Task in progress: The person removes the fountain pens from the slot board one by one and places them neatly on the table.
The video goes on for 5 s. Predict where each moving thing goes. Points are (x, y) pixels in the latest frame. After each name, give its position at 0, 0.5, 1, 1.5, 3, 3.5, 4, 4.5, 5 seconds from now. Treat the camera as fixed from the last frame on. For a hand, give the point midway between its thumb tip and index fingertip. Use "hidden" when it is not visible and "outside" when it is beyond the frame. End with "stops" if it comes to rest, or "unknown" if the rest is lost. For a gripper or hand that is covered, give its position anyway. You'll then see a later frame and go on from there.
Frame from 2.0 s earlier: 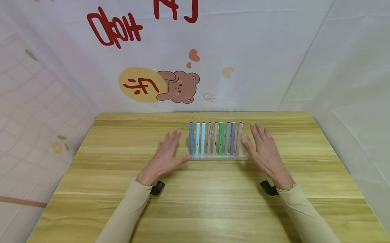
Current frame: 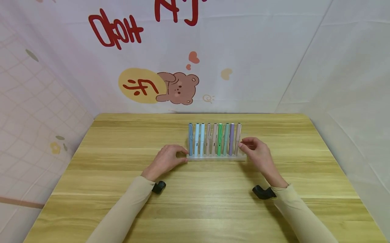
beige fountain pen: (238, 139) (237, 139) (239, 137) (244, 135) (260, 141) (262, 143) (258, 146) (255, 147) (251, 148)
right hand: (242, 143) (239, 144) (240, 142) (243, 138) (261, 142) (263, 144) (259, 146) (256, 148) (252, 149)

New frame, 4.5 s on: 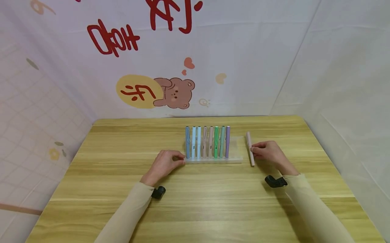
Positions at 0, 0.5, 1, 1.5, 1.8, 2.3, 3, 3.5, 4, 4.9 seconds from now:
right hand: (252, 149) (248, 151) (248, 151) (249, 152) (249, 151) (252, 148) (241, 145) (232, 146) (229, 146) (228, 146)

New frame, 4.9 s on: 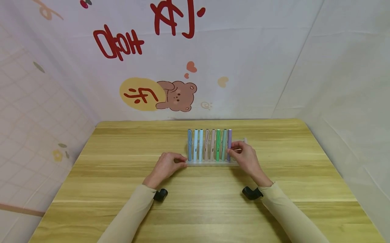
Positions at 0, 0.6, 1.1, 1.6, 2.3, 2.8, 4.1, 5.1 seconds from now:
purple fountain pen: (229, 145) (230, 144) (232, 144) (234, 143) (240, 143) (247, 143) (258, 145) (256, 148)
right hand: (229, 149) (230, 147) (232, 146) (234, 146) (241, 145) (247, 144) (260, 145) (258, 147)

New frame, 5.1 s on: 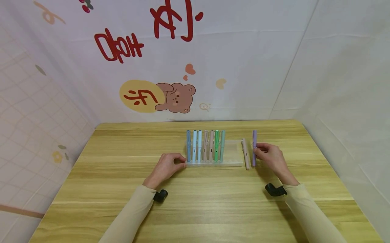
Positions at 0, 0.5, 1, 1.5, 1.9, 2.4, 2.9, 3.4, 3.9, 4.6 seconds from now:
right hand: (256, 148) (253, 150) stops

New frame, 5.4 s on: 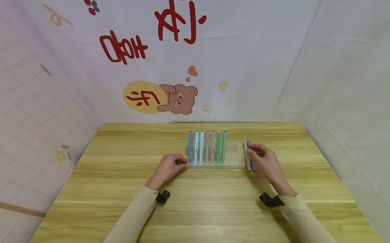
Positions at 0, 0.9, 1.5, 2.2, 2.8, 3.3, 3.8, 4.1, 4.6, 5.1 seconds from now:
sage green fountain pen: (224, 147) (224, 147) (224, 147) (224, 146) (226, 146) (229, 144) (233, 143) (236, 143) (244, 143) (250, 144)
right hand: (250, 149) (234, 149) (227, 151) (224, 152) (226, 150) (228, 147) (232, 147) (235, 147) (243, 147) (248, 147)

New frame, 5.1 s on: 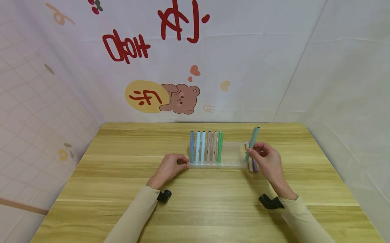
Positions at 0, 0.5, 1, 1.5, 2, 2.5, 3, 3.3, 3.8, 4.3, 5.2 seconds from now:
sage green fountain pen: (252, 144) (256, 145) (260, 146) (264, 147) (266, 148) (265, 149) (264, 150) (263, 150) (261, 152) (261, 153) (259, 155)
right hand: (251, 148) (255, 149) (260, 149) (265, 149) (268, 150) (267, 150) (266, 151) (265, 151) (263, 152) (262, 154) (261, 157)

